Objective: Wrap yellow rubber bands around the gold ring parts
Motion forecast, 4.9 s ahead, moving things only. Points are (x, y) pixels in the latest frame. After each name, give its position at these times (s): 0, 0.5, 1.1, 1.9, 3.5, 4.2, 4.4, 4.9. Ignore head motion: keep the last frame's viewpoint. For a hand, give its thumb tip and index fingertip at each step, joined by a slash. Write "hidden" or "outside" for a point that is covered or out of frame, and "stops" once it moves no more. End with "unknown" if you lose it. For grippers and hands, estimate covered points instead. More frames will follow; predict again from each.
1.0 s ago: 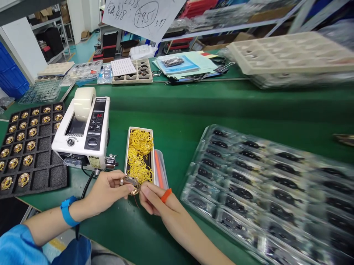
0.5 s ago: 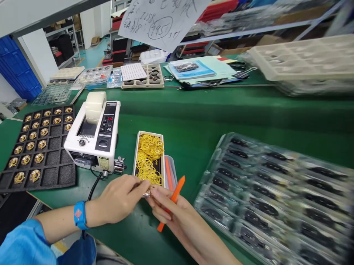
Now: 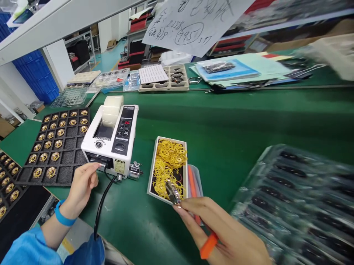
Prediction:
gold ring watch case: (173, 194) (174, 200) (174, 200) (168, 195) hidden (231, 134) stops
gold ring watch case: (84, 130) (84, 130) (84, 130) (84, 130) (84, 130) (71, 115) (147, 180) (155, 186)
orange plastic stick: (209, 245) (209, 209) (199, 207) (198, 204) (231, 139) (221, 185) (276, 193) (235, 227)
piece of clear tape: (101, 165) (139, 173) (167, 197) hidden hidden hidden hidden hidden
left hand: (97, 163)/(101, 168) (135, 175)/(130, 185) (167, 203)/(159, 211) (161, 197)/(150, 199) (76, 136)/(77, 137) (71, 112)/(72, 113) (143, 167)/(145, 159) (159, 187)/(158, 177)
right hand: (178, 209)/(176, 212) (187, 203)/(179, 212) (183, 200)/(178, 214) (179, 200)/(173, 212) (202, 135)/(200, 141) (210, 175)/(201, 181) (239, 176)/(215, 188) (203, 209)/(183, 209)

